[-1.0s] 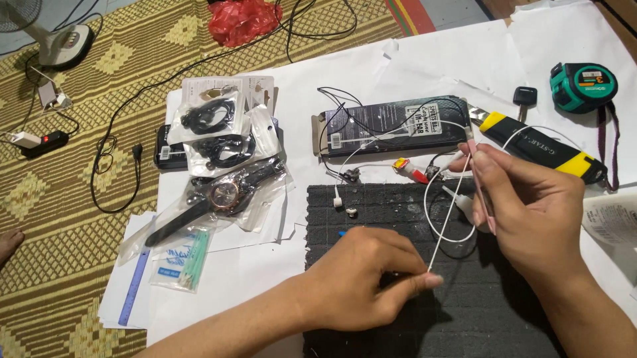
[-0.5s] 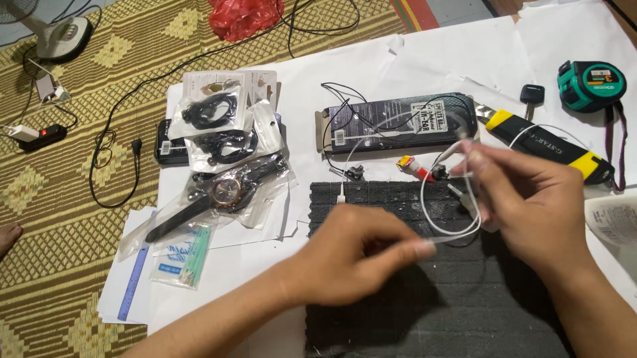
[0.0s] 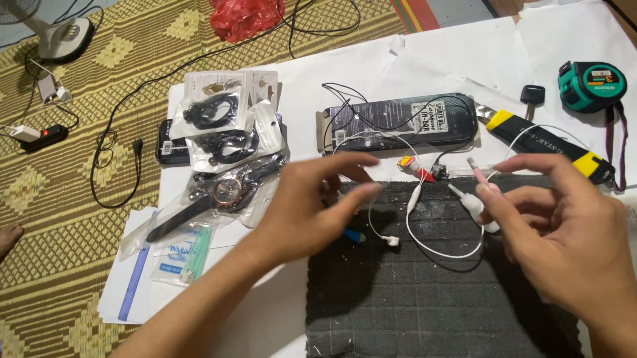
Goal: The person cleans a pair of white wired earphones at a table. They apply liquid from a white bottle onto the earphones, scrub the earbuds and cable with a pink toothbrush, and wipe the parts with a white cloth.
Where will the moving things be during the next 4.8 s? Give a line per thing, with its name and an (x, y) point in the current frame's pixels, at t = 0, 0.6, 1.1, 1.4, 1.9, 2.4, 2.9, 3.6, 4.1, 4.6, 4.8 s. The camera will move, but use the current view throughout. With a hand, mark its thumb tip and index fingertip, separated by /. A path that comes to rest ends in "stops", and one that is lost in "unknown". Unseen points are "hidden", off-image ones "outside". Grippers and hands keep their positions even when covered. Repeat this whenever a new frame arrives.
white wired earphones: (413, 199) (419, 202) (401, 148) (400, 147) (396, 155) (389, 171) (399, 172) stops
pink toothbrush: (485, 185) (449, 222) (425, 185) (425, 185) (425, 185) hidden hidden hidden hidden hidden hidden
small white earbud cap: (358, 212) (358, 212) (358, 212) (357, 211) (360, 206) (387, 210) (391, 207) (388, 209) (388, 215) (391, 207) (392, 205)
left hand: (374, 190)/(382, 165) (326, 198)/(341, 188) (329, 194)/(323, 198) (328, 192)/(321, 193) (324, 184)/(322, 176) (359, 201)/(357, 195) (367, 206)/(366, 202) (368, 206)/(366, 202) (375, 222)/(383, 196) (375, 212)/(380, 199) (376, 209)/(379, 199)
right hand: (487, 197)/(497, 172) (453, 205)/(467, 190) (366, 227)/(379, 223) (366, 221)/(372, 217) (375, 220)/(371, 211) (399, 228)/(397, 219) (401, 220)/(401, 215) (399, 219)/(393, 189) (398, 224)/(394, 199) (399, 218)/(401, 195) (399, 214)/(401, 205)

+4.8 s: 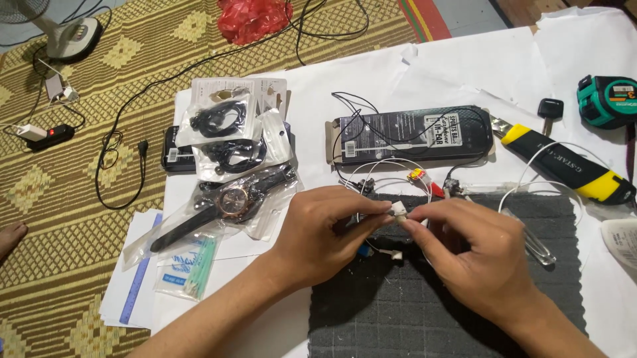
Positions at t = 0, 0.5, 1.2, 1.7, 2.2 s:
left hand: (384, 222)/(388, 212) (385, 221)/(387, 211) (385, 224)/(391, 210) (384, 225)/(393, 207) (378, 220)/(391, 187)

